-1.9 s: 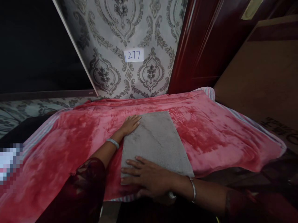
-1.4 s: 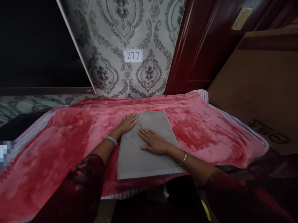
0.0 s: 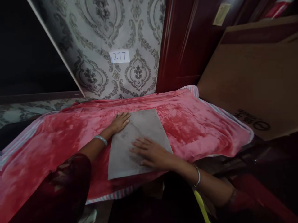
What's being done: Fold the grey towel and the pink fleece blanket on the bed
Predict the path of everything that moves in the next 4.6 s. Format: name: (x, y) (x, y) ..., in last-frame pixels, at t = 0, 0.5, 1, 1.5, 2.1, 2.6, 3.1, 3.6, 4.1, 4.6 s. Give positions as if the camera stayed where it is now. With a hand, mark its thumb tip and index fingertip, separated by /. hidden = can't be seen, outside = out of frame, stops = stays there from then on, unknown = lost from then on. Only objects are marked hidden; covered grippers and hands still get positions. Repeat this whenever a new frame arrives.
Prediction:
left hand: (129, 120)/(131, 115) (152, 120)/(155, 115) (151, 120)/(154, 115) (151, 120)/(154, 115) (147, 119)/(150, 113) (139, 124)/(142, 118) (136, 150)/(140, 138) (134, 175)/(142, 158) (105, 157)/(107, 154) (122, 150)/(118, 154)
right hand: (137, 168)/(129, 152) (143, 165)/(135, 149) (151, 127)/(150, 114) (157, 149)/(151, 137) (153, 152)/(147, 137) (142, 168)/(134, 152) (135, 136)/(130, 126) (122, 134)/(119, 126) unknown

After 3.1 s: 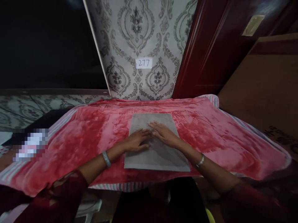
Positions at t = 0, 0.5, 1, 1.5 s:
left hand: (150, 146)/(154, 136) (146, 169)/(155, 155) (124, 146)/(125, 144) (137, 144)/(133, 147)
right hand: (151, 133)/(146, 124) (137, 130)/(135, 123) unknown

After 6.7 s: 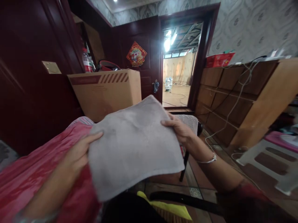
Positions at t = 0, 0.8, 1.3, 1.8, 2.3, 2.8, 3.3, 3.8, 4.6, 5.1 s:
grey towel: (135, 147) (172, 125) stops
left hand: (104, 137)/(107, 134) (155, 113)/(152, 113) (150, 112)/(148, 111) (169, 128)/(165, 110) (164, 130)/(163, 111) (159, 129)/(160, 111) (157, 133)/(160, 113) (164, 129)/(163, 109) (152, 136)/(149, 119) outside/(36, 206)
right hand: (160, 124)/(155, 113) (193, 113)/(190, 105) (193, 111)/(192, 107) (177, 122)/(174, 109) (182, 126)/(179, 107) (185, 129)/(181, 108) (188, 133)/(184, 109) (180, 121)/(177, 105) (175, 124)/(173, 111) unknown

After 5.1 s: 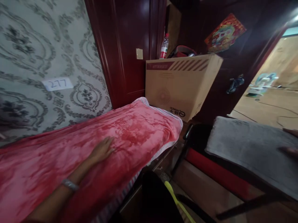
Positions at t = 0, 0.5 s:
left hand: (115, 148)/(117, 136) (86, 163)/(85, 155)

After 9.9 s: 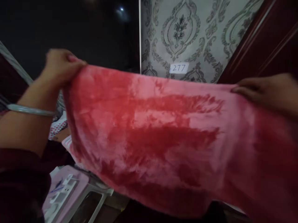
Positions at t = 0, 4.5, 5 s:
left hand: (86, 67)/(81, 68) (89, 137)/(81, 140) (86, 136)/(80, 139)
right hand: (218, 93)/(221, 94) (152, 160)/(148, 156) (150, 165)/(147, 164)

